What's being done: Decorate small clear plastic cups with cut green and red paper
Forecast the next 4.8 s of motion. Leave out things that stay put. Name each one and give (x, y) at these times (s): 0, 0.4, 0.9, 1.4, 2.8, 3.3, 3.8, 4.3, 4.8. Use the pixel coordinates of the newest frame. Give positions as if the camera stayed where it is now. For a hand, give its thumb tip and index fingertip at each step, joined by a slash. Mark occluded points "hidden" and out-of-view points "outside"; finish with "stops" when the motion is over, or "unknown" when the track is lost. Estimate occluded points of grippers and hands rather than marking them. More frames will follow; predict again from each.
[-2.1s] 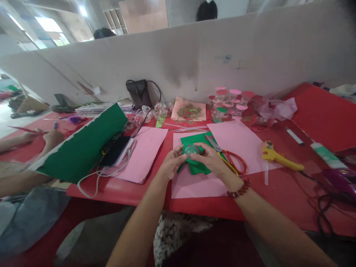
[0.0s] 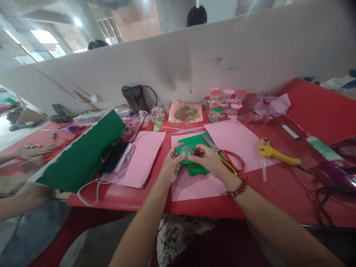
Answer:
left hand: (187, 155)/(182, 144) (190, 161)/(183, 142) (189, 159)/(180, 141) (187, 156)/(180, 141) (181, 152)/(179, 142) (188, 158)/(182, 142) (183, 154)/(176, 140) (182, 153)/(173, 139) (180, 153)/(171, 139)
right hand: (188, 157)/(193, 153) (190, 162)/(192, 155) (188, 159)/(191, 154) (190, 155)/(192, 149) (198, 145)/(199, 151) (192, 152)/(197, 157) (192, 154)/(187, 144) (196, 148)/(196, 155) (192, 153)/(194, 155)

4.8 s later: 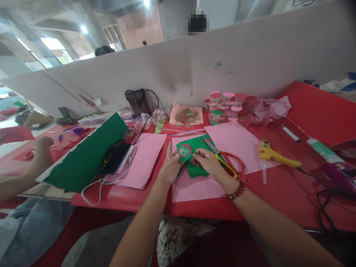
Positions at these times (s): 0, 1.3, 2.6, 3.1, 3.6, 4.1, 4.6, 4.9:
left hand: (180, 155)/(172, 141) (183, 154)/(174, 142) (184, 154)/(181, 144) (176, 150)/(176, 149) (179, 150)/(180, 148) (183, 154)/(183, 149) (183, 156)/(181, 148) (191, 161)/(188, 151)
right hand: (192, 155)/(194, 156) (190, 159)/(192, 161) (191, 156)/(192, 158) (193, 153)/(196, 162) (192, 155)/(193, 151) (190, 157)/(190, 150) (193, 155)/(193, 146) (193, 153)/(195, 145)

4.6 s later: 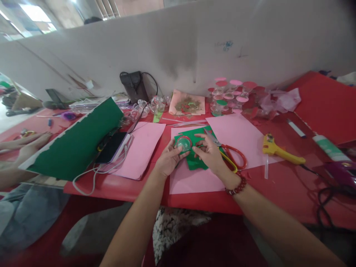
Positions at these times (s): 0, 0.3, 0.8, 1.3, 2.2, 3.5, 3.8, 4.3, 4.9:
small clear plastic cup with red rim: (184, 145) hidden hidden hidden (183, 152) (188, 151) (189, 152) (178, 143) (174, 140)
small cut piece of green paper: (185, 145) (186, 144) (187, 144) (187, 141) (188, 140) (193, 138) (194, 137) (193, 138) (192, 141)
left hand: (183, 148)/(180, 139) (191, 153)/(189, 142) (189, 154)/(174, 130) (189, 152)/(183, 143) (185, 150)/(184, 151) (191, 157)/(186, 136) (191, 157)/(188, 137) (173, 139)/(175, 138) (169, 142)/(166, 136)
right hand: (193, 148)/(194, 138) (194, 145)/(196, 137) (193, 146)/(193, 142) (195, 151)/(192, 137) (195, 145)/(192, 141) (201, 139)/(199, 143) (205, 136)/(203, 139) (202, 137)/(202, 141) (202, 139)/(201, 139)

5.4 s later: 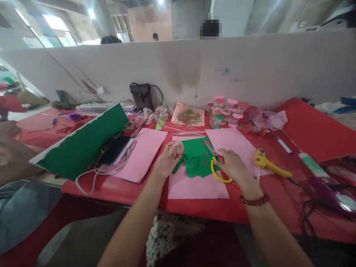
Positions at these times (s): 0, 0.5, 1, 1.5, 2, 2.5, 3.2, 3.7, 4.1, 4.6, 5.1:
small clear plastic cup with red rim: (177, 148) (176, 147) (177, 146) (177, 150) (176, 151) (174, 151) (172, 153) (170, 152) stops
scissors with yellow and red handles: (217, 159) (216, 159) (202, 146) (200, 158) (199, 160) (196, 160) stops
left hand: (173, 148)/(173, 144) (174, 147)/(175, 140) (175, 146)/(177, 144) (186, 156)/(181, 148) (185, 158)/(181, 150) (185, 157)/(179, 150) (182, 157)/(180, 154) (180, 155)/(175, 151) (178, 154)/(174, 153) (178, 153)/(175, 151) (178, 152)/(174, 150)
right hand: (216, 161)/(218, 153) (224, 165)/(221, 159) (201, 156)/(204, 141) (195, 162)/(198, 151) (193, 166)/(195, 154) (194, 168)/(193, 156) (194, 168)/(192, 156) (189, 168)/(189, 154) (190, 167)/(189, 154) (191, 167)/(193, 154) (188, 167)/(189, 155)

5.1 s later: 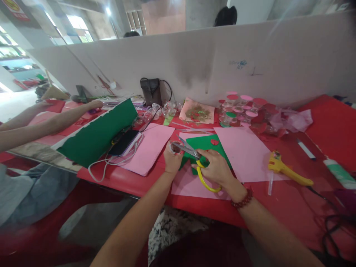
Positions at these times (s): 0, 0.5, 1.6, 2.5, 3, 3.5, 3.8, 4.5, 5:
small clear plastic cup with red rim: (175, 148) (174, 148) (175, 147) (175, 145) (184, 153) (176, 147) (179, 148) (179, 147) (182, 150)
scissors with yellow and red handles: (200, 157) (199, 158) (200, 158) (205, 161) (211, 154) (204, 155) stops
left hand: (184, 149)/(180, 146) (182, 149)/(178, 146) (184, 148)/(180, 148) (185, 153)/(181, 150) (191, 163)/(187, 156) (187, 152)/(181, 144) (191, 154)/(184, 149) (189, 154)/(185, 148) (193, 155)/(188, 152)
right hand: (194, 164)/(196, 152) (193, 163)/(195, 152) (199, 162)/(197, 152) (199, 164)/(198, 155) (205, 156)/(205, 149) (200, 164)/(203, 151) (199, 164)/(201, 152) stops

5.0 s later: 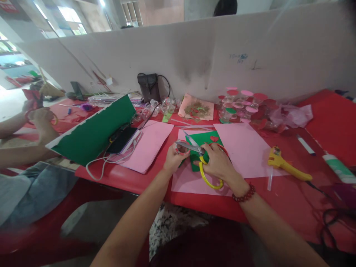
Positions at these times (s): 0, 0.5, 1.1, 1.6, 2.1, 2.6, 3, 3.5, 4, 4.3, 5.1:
small clear plastic cup with red rim: (181, 147) (172, 143) (172, 143) (172, 143) (173, 143) (173, 142) (174, 143) (180, 148) (182, 149) (183, 146) (180, 146)
scissors with yellow and red handles: (202, 153) (201, 154) (200, 155) (201, 156) (204, 156) (205, 157) (204, 153) (203, 153) (203, 153) (208, 148) (202, 152)
left hand: (193, 152)/(187, 149) (181, 147)/(178, 141) (180, 145)/(177, 142) (182, 146)/(178, 143) (183, 149)/(179, 143) (184, 149)/(179, 144) (182, 149)/(180, 144) (190, 155)/(188, 148) (191, 158)/(188, 149) (191, 157)/(188, 148) (192, 152)/(188, 147)
right hand: (196, 161)/(201, 149) (196, 161)/(199, 148) (194, 161)/(197, 150) (196, 162)/(197, 149) (201, 160)/(199, 149) (199, 163)/(198, 152) (199, 162)/(202, 149) (204, 160)/(200, 150) (205, 161)/(200, 149) (209, 155)/(206, 144) (205, 160)/(201, 149)

